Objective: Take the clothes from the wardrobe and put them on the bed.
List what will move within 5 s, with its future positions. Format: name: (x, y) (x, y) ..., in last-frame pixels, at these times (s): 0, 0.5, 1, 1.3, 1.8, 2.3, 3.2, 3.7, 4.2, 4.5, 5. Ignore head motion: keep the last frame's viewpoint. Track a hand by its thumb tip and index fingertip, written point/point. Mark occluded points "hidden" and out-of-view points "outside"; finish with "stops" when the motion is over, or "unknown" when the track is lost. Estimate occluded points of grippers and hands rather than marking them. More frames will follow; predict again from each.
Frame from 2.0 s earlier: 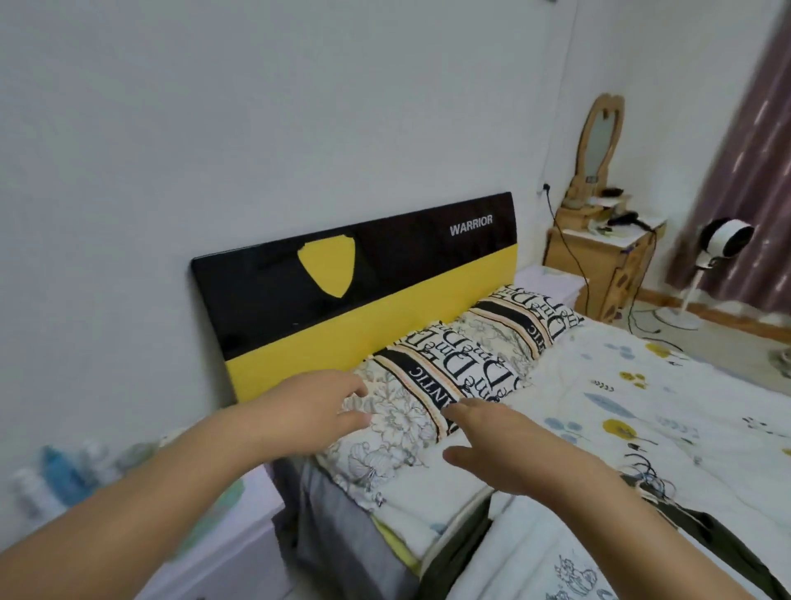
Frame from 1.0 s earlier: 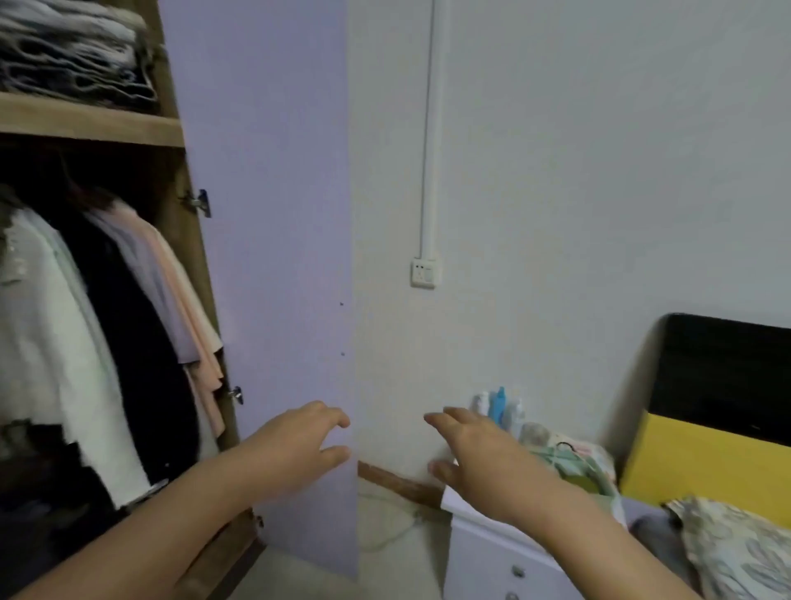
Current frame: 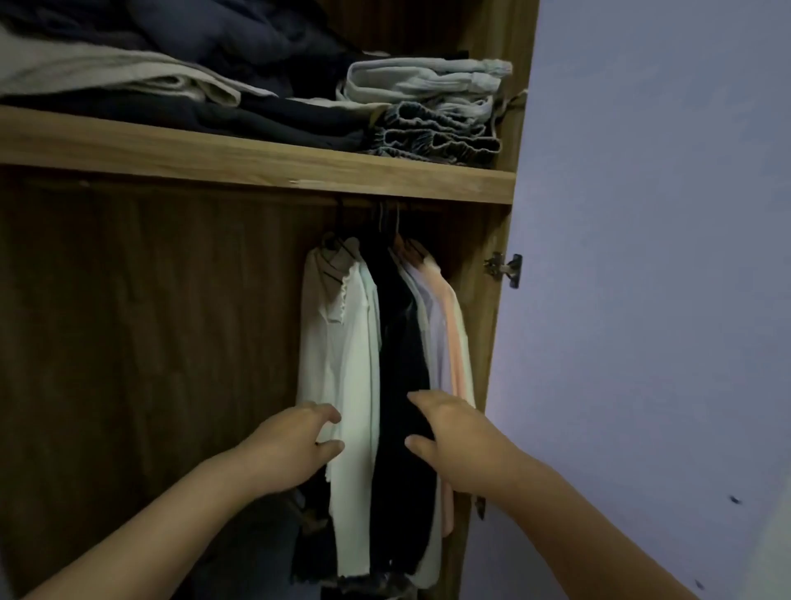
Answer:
cream collared cardigan on hanger: (341, 377) (341, 377) (331, 355) (326, 361) (336, 356) (371, 404) outside outside hidden hidden hidden
left hand: (349, 436)/(348, 405) (303, 372)/(302, 354) (279, 330)/(283, 317) (275, 326)/(281, 314) (272, 318)/(278, 308) (302, 299)/(306, 282) (522, 407)/(485, 416) (776, 554)/(749, 548) unknown
right hand: (399, 429)/(400, 382) (351, 319)/(362, 282) (336, 281)/(332, 274) (319, 280)/(313, 277) (322, 284)/(314, 270) (380, 345)/(368, 326) outside unknown

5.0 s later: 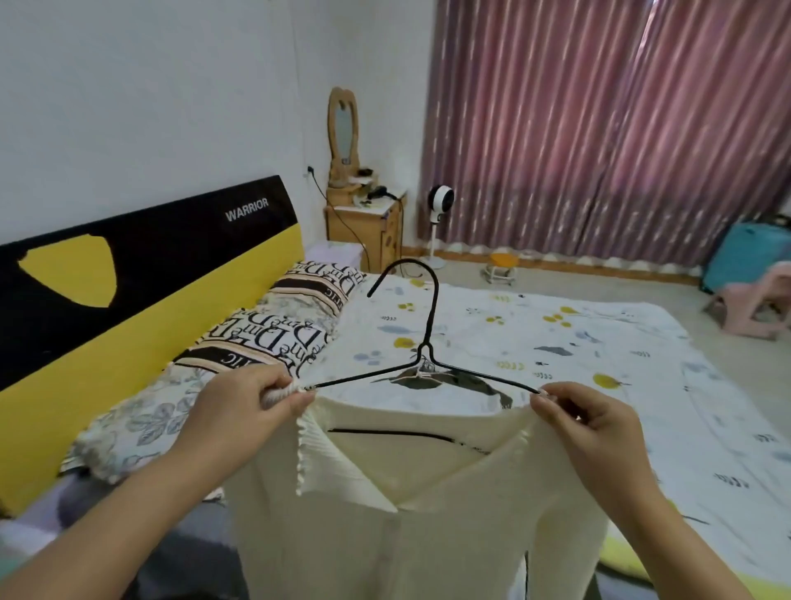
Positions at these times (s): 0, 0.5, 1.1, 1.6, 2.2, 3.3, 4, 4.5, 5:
cream collared cardigan on hanger: (408, 520) (406, 401) (426, 370) (420, 406) (418, 419) (367, 388) hidden hidden hidden
left hand: (313, 393)/(291, 402) (362, 326)/(348, 331) (386, 326)/(379, 326) (386, 369)/(380, 371) (392, 385)/(379, 375) (280, 339)/(281, 322) (28, 482)/outside unknown
right hand: (530, 400)/(532, 409) (493, 341)/(489, 343) (483, 328)/(479, 329) (473, 379)/(470, 382) (449, 390)/(455, 386) (318, 345)/(322, 336) (133, 443)/(73, 398) unknown

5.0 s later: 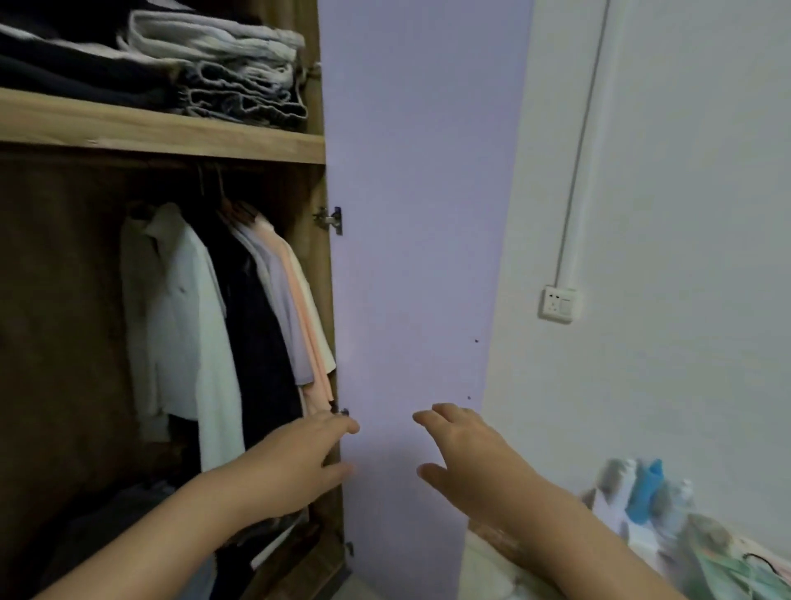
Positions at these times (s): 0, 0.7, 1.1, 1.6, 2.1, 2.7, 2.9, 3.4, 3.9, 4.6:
pale green zip jacket on hanger: (183, 334) (183, 334) (183, 334) (181, 305) (180, 293) (185, 307) (202, 327) (293, 368) (418, 439) outside
left hand: (363, 458)/(371, 415) (228, 350)/(222, 326) (162, 308)/(156, 289) (123, 285)/(122, 268) (107, 282)/(107, 264) (106, 267)/(109, 253) (114, 254)/(111, 230) (221, 274)/(216, 292) (362, 322)/(357, 325) (681, 478)/(656, 468)
right hand: (411, 454)/(406, 398) (268, 333)/(257, 303) (203, 281)/(199, 253) (171, 241)/(173, 239) (166, 225)/(156, 210) (182, 252)/(175, 240) (208, 270)/(197, 259) (300, 306)/(302, 298) (495, 374)/(492, 376) outside

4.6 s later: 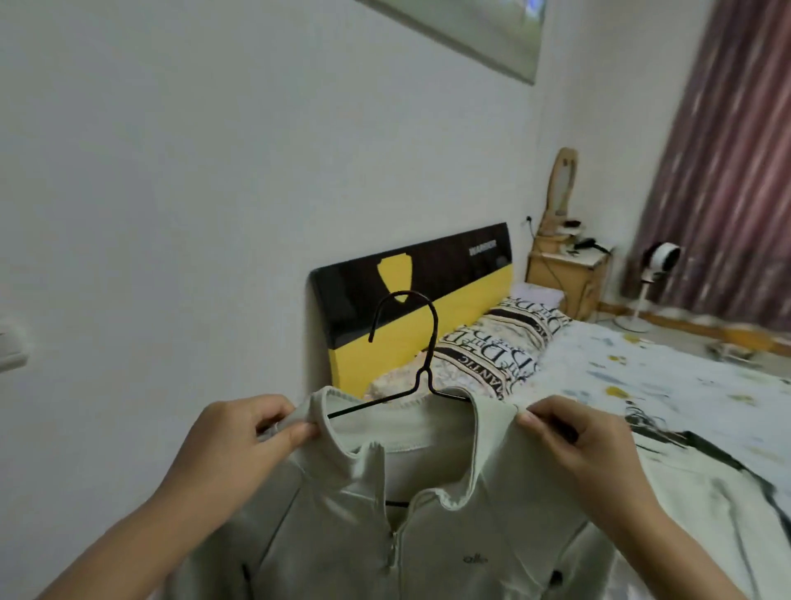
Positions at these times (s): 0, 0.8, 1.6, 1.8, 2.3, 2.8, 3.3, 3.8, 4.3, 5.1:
pale green zip jacket on hanger: (402, 526) (681, 493) (675, 432) (676, 432) (663, 449) (637, 489) (615, 478) (615, 478) (615, 478) hidden
left hand: (313, 423)/(303, 434) (640, 378)/(625, 385) (653, 344)/(643, 345) (655, 349)/(644, 351) (648, 381)/(643, 380) (625, 421)/(612, 414) (630, 422)/(619, 418) (629, 356)/(623, 357) (571, 314)/(563, 310) (490, 357)/(459, 344)
right hand: (516, 423)/(518, 432) outside (788, 384)/outside (779, 383)/(784, 392) (743, 410)/(744, 419) (702, 453)/(704, 458) (697, 447)/(700, 450) (667, 374)/(662, 371) (597, 327)/(588, 317) (511, 340)/(476, 318)

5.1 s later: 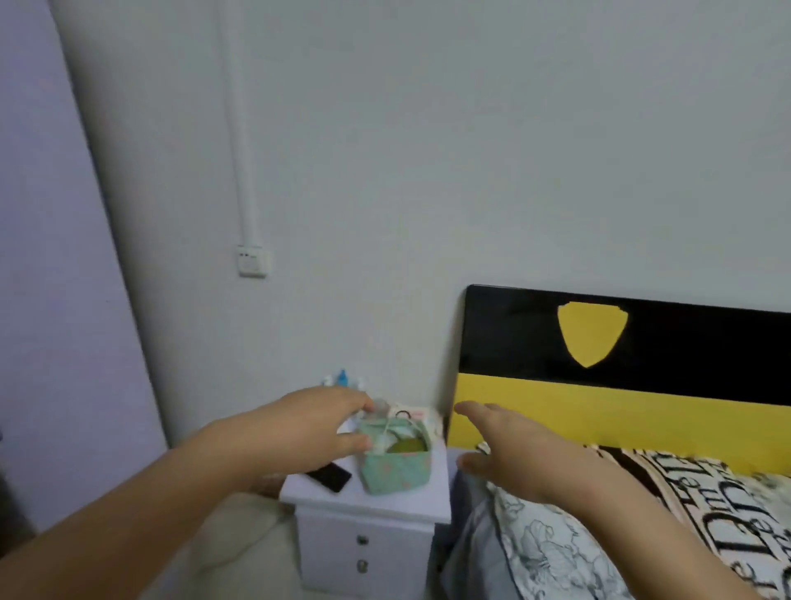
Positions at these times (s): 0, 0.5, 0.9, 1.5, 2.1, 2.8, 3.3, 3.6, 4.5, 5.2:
black leather jacket on blue hanger: hidden outside outside outside outside outside outside outside outside (141, 377)
left hand: (377, 435)/(382, 401) (30, 422)/(57, 381) outside outside outside outside outside outside outside outside
right hand: (448, 447)/(442, 390) (120, 386)/(130, 349) outside outside outside outside outside outside outside (56, 272)/(84, 290)

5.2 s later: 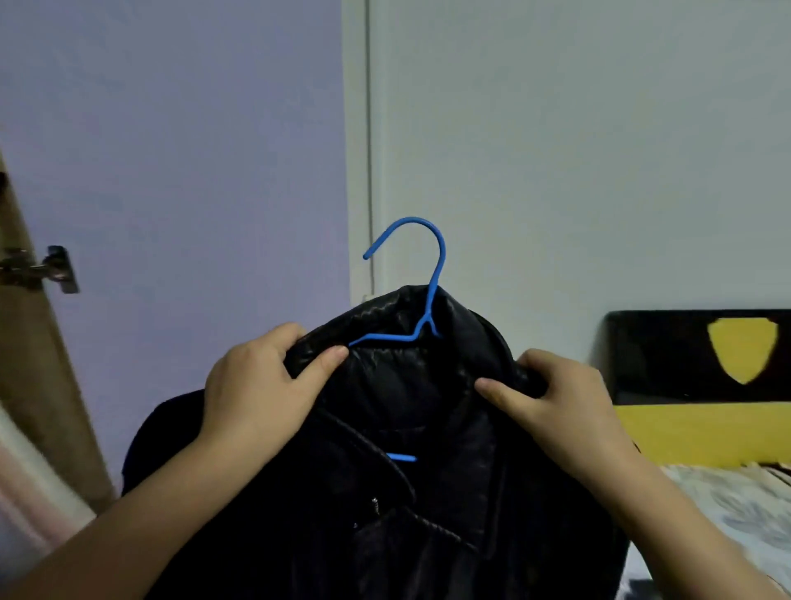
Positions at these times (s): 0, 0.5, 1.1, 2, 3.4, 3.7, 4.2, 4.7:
black leather jacket on blue hanger: (389, 476) (615, 554) outside outside outside outside outside outside
left hand: (340, 338)/(309, 361) (590, 388)/(549, 398) outside outside outside outside outside outside
right hand: (473, 380)/(519, 399) outside unknown

